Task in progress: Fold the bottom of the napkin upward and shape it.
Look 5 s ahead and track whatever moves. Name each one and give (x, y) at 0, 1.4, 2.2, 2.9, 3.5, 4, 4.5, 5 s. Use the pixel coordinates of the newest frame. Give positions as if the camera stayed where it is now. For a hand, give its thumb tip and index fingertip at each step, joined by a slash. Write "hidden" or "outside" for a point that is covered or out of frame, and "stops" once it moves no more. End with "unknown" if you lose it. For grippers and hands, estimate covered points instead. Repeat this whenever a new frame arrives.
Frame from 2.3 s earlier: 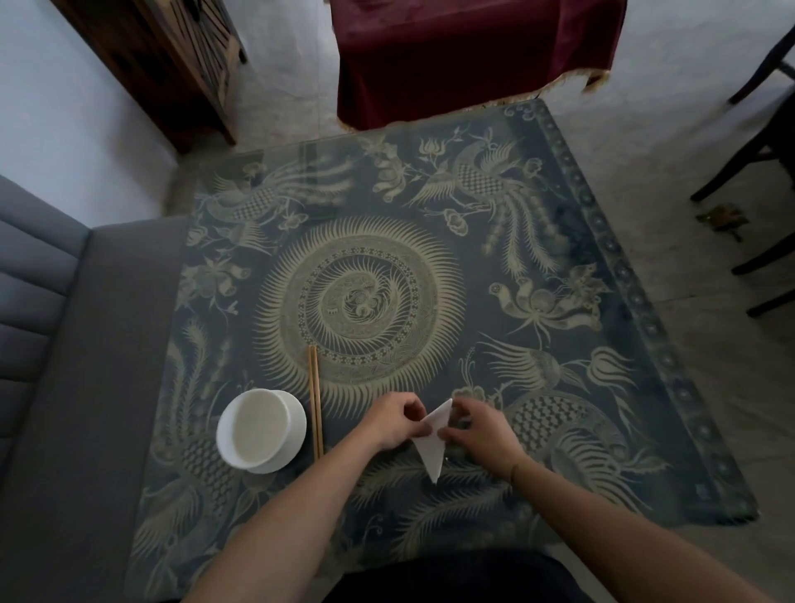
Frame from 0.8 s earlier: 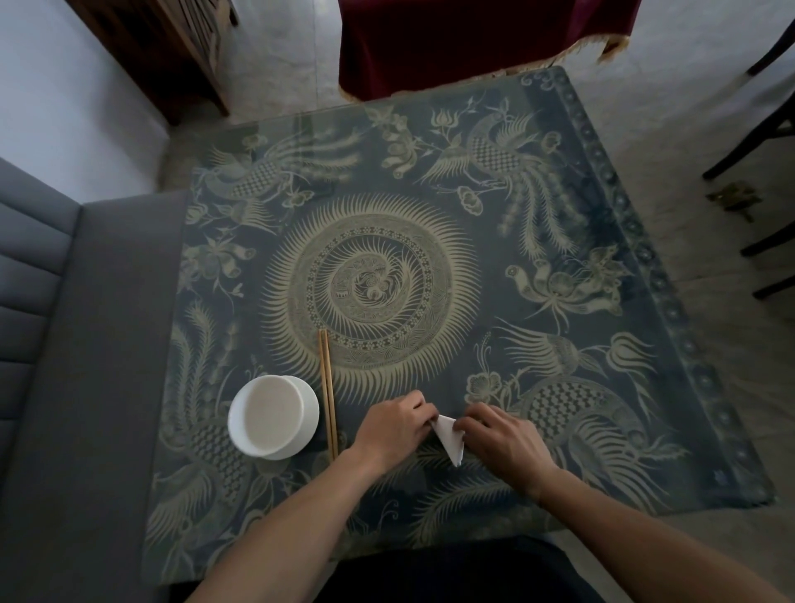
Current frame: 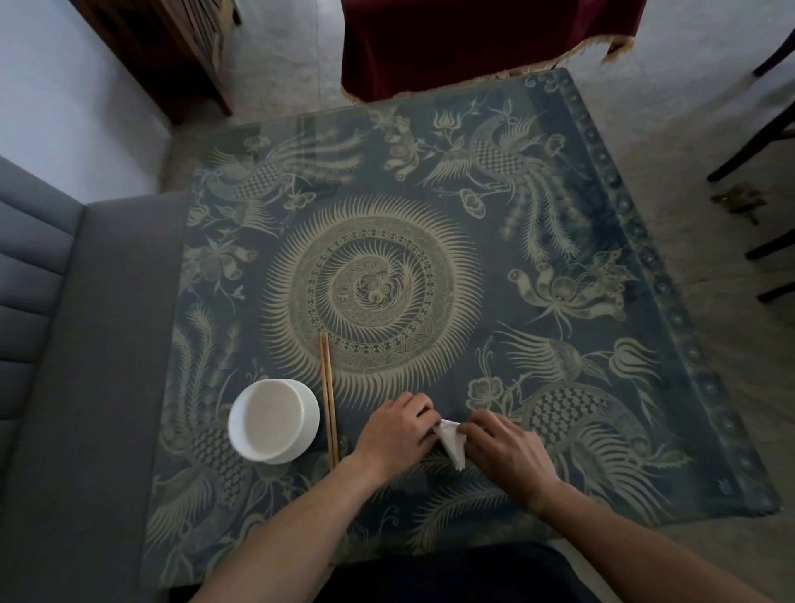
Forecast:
left hand: (439, 433)/(432, 422) (432, 476)/(430, 425) (420, 494)/(450, 443) (418, 495)/(450, 445) (415, 500)/(451, 452) (449, 495)/(455, 432) (432, 479)/(435, 424) (424, 476)/(439, 423)
right hand: (470, 447)/(468, 434) (475, 489)/(457, 445) (476, 499)/(453, 458) (479, 506)/(452, 458) (482, 508)/(454, 464) (481, 508)/(454, 462) (483, 510)/(454, 465) (470, 486)/(459, 433)

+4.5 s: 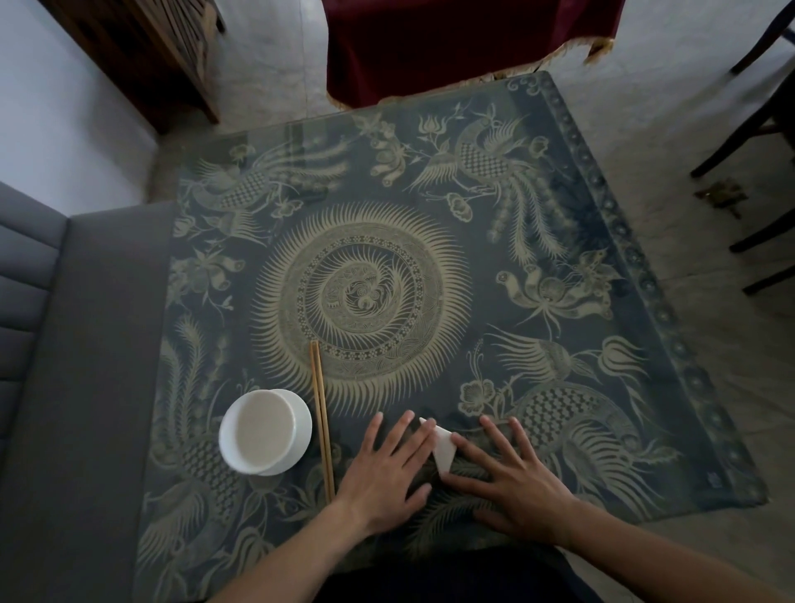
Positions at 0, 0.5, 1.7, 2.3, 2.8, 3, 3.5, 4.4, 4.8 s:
white folded paper napkin: (442, 445) (439, 450) (443, 447) (442, 444) (431, 401) (421, 394) (386, 396) (357, 406) (357, 401)
left hand: (427, 485)/(428, 429) (418, 482)/(432, 428) (421, 469)/(433, 429) (432, 421)/(431, 418) (432, 424)/(427, 412) (422, 422)/(420, 413) (384, 415)/(384, 414) (359, 419)/(352, 423) (350, 409)/(346, 416)
right hand: (478, 514)/(449, 470) (464, 490)/(452, 438) (444, 445)/(449, 429) (452, 439)/(448, 432) (433, 413)/(434, 410) (423, 405)/(427, 404) (392, 405)/(397, 405) (369, 407)/(371, 406) (368, 406)/(372, 403)

